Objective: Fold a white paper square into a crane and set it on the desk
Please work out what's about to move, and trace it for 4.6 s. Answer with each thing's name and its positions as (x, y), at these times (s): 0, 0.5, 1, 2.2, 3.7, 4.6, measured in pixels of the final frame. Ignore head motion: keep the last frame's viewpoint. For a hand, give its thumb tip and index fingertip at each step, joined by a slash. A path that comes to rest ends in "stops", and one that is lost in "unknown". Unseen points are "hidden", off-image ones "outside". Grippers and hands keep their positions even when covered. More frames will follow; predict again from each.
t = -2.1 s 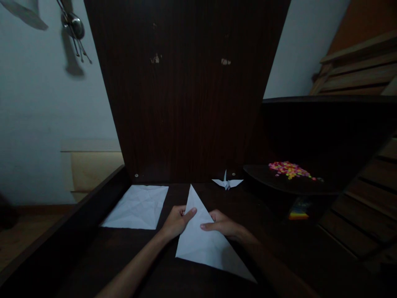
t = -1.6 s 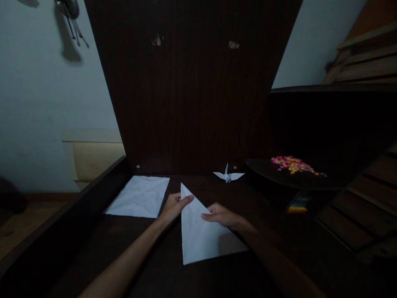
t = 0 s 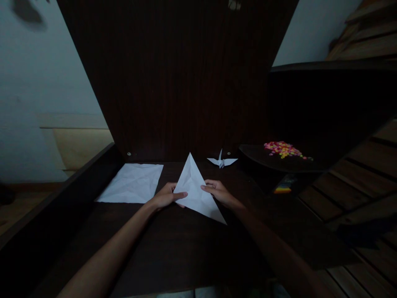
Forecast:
folded white paper triangle: (195, 190) (199, 185) (201, 195) (187, 206) (190, 190) (192, 192)
left hand: (190, 195)/(189, 193) (185, 190)/(187, 184) (176, 183)/(179, 180) (183, 179)/(181, 188) (196, 198)/(197, 191) (198, 202)/(199, 203)
right hand: (201, 187)/(200, 188) (206, 184)/(204, 182) (206, 181)/(203, 183) (197, 198)/(199, 200) (204, 186)/(199, 186) (199, 188)/(200, 190)

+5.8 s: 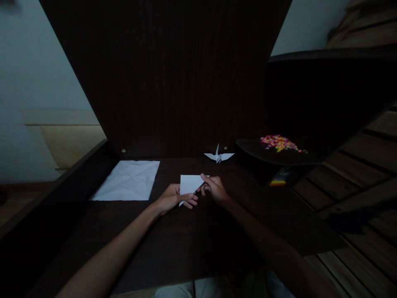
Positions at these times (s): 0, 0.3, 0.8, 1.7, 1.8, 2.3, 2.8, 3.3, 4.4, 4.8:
folded white paper triangle: (189, 184) (192, 183) (194, 182) (188, 195) (187, 196) (197, 194) (194, 192) (190, 190) (184, 185) (185, 187)
left hand: (196, 197)/(196, 195) (198, 197)/(196, 198) (198, 199)/(196, 200) (191, 184)/(187, 193) (190, 184)/(186, 194) (193, 188)/(194, 197) (190, 186)/(189, 194) (188, 183)/(187, 190) (188, 182)/(187, 185) (181, 176)/(183, 179)
right hand: (201, 175)/(199, 189) (201, 176)/(202, 187) (201, 175)/(202, 187) (194, 181)/(195, 194) (193, 182)/(194, 195) (199, 176)/(199, 187) (193, 183)/(195, 190) (191, 188)/(193, 196) (193, 184)/(195, 190) (195, 183)/(196, 190)

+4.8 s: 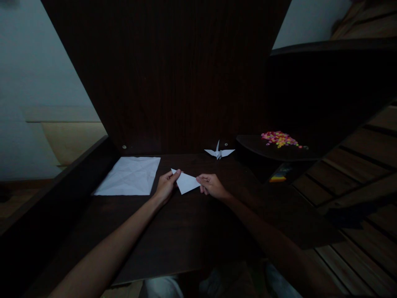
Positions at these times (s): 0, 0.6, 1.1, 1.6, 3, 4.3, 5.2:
folded white paper triangle: (185, 182) (187, 182) (200, 192) (197, 186) (191, 170) (191, 167) (182, 166)
left hand: (182, 171)/(183, 174) (183, 173)/(183, 175) (192, 191)/(193, 189) (193, 186)/(196, 192) (179, 184)/(193, 170) (183, 175)/(187, 166) (180, 170)/(183, 171)
right hand: (195, 178)/(196, 185) (196, 177)/(197, 182) (199, 174)/(205, 178) (202, 170)/(200, 170) (202, 169)/(199, 173) (205, 168)/(204, 173) (206, 166)/(203, 172)

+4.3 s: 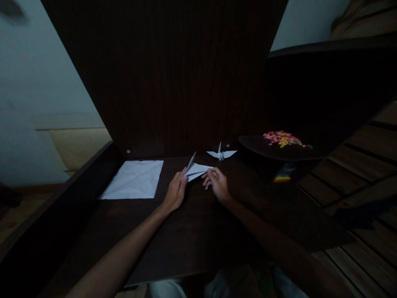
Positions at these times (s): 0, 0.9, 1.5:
folded white paper triangle: (194, 170) (185, 168) (185, 168)

